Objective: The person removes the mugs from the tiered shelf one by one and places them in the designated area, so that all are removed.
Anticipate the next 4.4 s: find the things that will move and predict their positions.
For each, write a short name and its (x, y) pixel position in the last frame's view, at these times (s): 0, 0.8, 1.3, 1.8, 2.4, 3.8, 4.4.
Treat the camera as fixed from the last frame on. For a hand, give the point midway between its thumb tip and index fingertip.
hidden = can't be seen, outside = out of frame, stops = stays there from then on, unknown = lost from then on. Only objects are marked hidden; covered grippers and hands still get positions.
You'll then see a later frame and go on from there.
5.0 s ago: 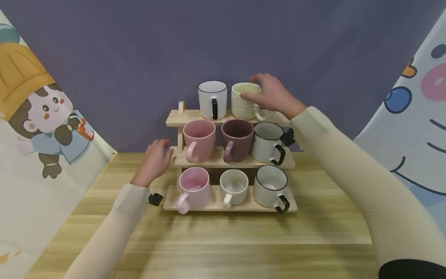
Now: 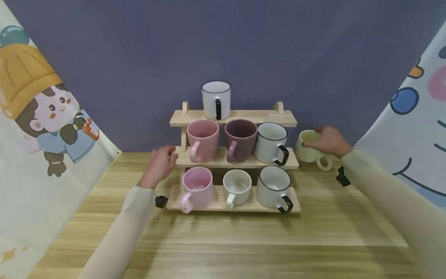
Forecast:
pale yellow mug: (309, 146) (299, 154) stops
left hand: (176, 151) (176, 151) (175, 150) (175, 151) (175, 152) (194, 92) (215, 85)
right hand: (313, 138) (301, 148) (301, 146) (301, 142) (292, 156) stops

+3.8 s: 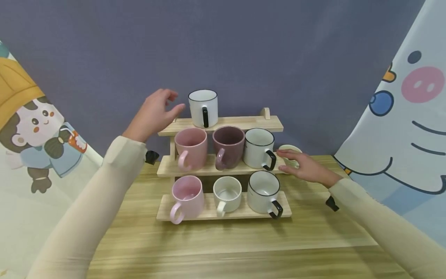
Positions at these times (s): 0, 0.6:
left hand: (181, 101) (201, 93)

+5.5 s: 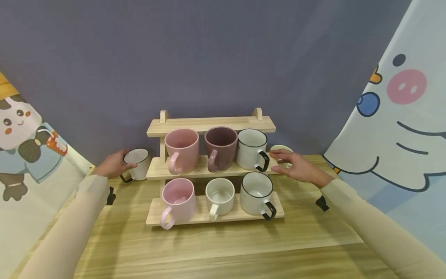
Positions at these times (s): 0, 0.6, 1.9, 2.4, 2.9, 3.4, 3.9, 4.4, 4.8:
dusty pink mug: (183, 149) (183, 149) (183, 150) (162, 144) (133, 152) (117, 165) (117, 176) (126, 186) (132, 189)
left hand: (133, 160) (138, 135) (185, 139) (162, 135) (130, 140) (111, 155) (114, 168) (124, 181) (130, 185)

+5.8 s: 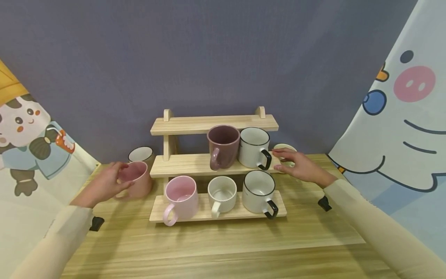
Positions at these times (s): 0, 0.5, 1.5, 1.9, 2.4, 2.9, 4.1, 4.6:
wide white mug with black rim and lettering: (254, 147) (254, 147) (254, 147) (254, 147) (254, 147) (254, 147) (289, 152) (303, 160)
left hand: (130, 176) (129, 176) (155, 166) (159, 169) stops
right hand: (276, 160) (276, 160) (276, 160) (276, 160) (279, 149) (258, 136) (287, 141) (302, 152)

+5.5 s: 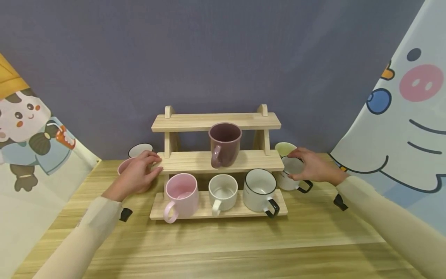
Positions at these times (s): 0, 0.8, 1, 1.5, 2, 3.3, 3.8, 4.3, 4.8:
right hand: (291, 168) (297, 166) (298, 166) (293, 152) (267, 144) (223, 133) (222, 132) (220, 133) (224, 135)

